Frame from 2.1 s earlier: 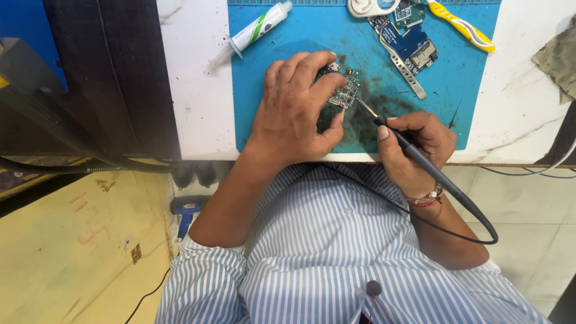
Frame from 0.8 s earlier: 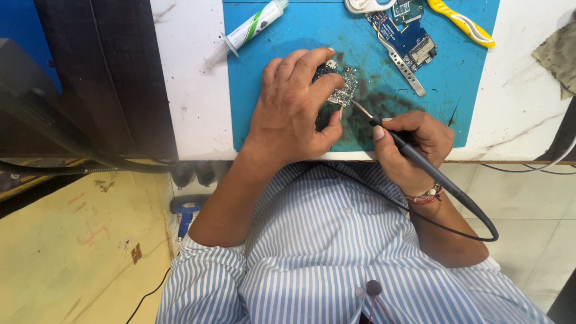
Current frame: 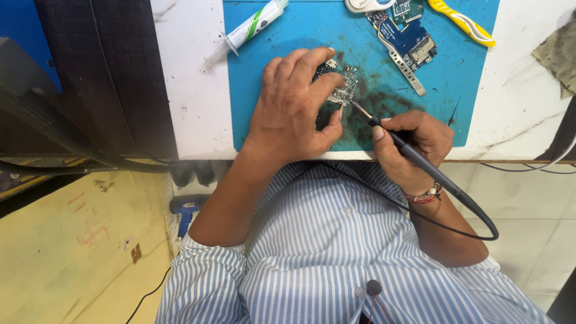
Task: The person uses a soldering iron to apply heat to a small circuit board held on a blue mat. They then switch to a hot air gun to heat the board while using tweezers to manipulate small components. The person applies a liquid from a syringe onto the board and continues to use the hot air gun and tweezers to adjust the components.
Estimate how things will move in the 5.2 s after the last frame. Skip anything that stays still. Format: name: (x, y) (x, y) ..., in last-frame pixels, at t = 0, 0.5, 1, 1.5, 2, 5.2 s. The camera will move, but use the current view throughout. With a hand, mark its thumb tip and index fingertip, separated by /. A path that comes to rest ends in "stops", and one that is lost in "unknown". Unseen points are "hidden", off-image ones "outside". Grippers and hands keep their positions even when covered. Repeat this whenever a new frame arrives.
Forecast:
small green circuit board: (341, 87) (340, 86) (344, 85) (346, 85) (346, 85) (352, 94)
black and yellow hot air gun: (20, 99) (20, 99) (20, 99) (20, 99) (20, 99) (7, 90)
left hand: (338, 114)/(337, 82) (332, 117)/(337, 64) (337, 118)/(336, 62) (337, 113)/(337, 64) (338, 114)/(337, 65) (85, 153)/(73, 139)
right hand: (379, 126)/(387, 124) (383, 123)/(394, 120) (384, 120)/(393, 115) (380, 124)/(389, 122) (381, 125)/(388, 123) (210, 59)/(215, 37)

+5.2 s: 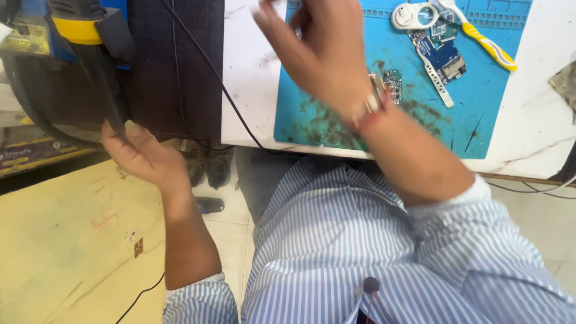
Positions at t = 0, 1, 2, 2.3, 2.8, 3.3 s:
black and yellow hot air gun: (92, 52) (361, 110) (317, 48) (310, 44) (320, 41) (356, 27)
metal tweezers: (434, 76) (434, 76) (414, 71) (415, 71) (414, 75) (455, 101)
left hand: (133, 124)/(121, 113) (307, 211)/(303, 190) (285, 3)/(293, 33) (271, 6)/(283, 29) (286, 4)/(298, 27) outside/(351, 15)
right hand: (276, 38)/(284, 19) (308, 127)/(302, 111) (426, 93)/(433, 94) (424, 91)/(434, 90) (422, 91)/(434, 93) (442, 91)/(445, 82)

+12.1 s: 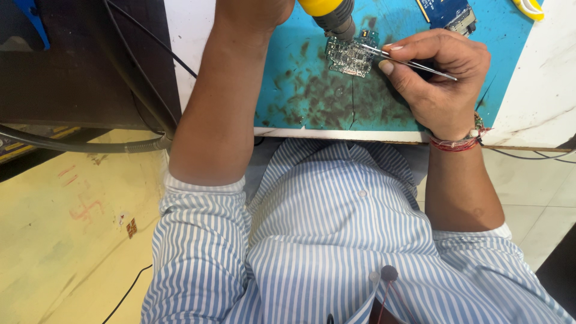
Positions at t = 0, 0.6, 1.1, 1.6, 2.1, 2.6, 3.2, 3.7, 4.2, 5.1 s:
black and yellow hot air gun: hidden hidden (190, 65) outside outside outside stops
metal tweezers: (409, 63) (422, 60) (429, 55) (425, 55) (421, 54) (420, 71) (404, 84) (403, 84) (426, 46) (436, 49)
right hand: (386, 64)/(396, 57) (401, 57)/(414, 48) (409, 50)/(423, 40) (403, 46)/(414, 44) (402, 48)/(411, 47) (400, 69)/(411, 64) (387, 82)/(398, 73) (387, 79)/(396, 72) (410, 40)/(421, 34) (418, 41)/(433, 30)

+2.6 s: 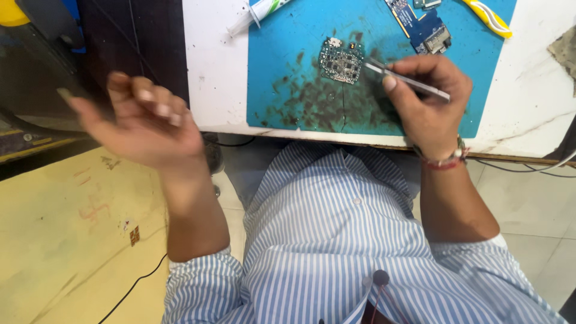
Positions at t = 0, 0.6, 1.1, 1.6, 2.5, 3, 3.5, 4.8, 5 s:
small green circuit board: (342, 61) (342, 61) (342, 61) (342, 61) (344, 75) (344, 69) stops
metal tweezers: (408, 80) (393, 92) (392, 91) (411, 57) (419, 59) (427, 59) (416, 53) (408, 62) (400, 84)
white and green syringe: (264, 8) (264, 8) (264, 8) (264, 8) (264, 8) outside (316, 39) (285, 12) (278, 18)
left hand: (82, 108)/(126, 87) (283, 85)/(277, 90) (284, 86)/(280, 92) (287, 88)/(281, 93) (346, 105)/(341, 47) (271, 12)/outside (308, 50)/(305, 28) (297, 38)/(279, 9) (336, 90)/(324, 52)
right hand: (389, 78)/(399, 74) (378, 90)/(388, 81) (377, 88)/(385, 81) (396, 52)/(406, 46) (404, 52)/(416, 43) (408, 48)/(420, 30) (403, 49)/(404, 35) (392, 63)/(397, 48) (388, 81)/(390, 73)

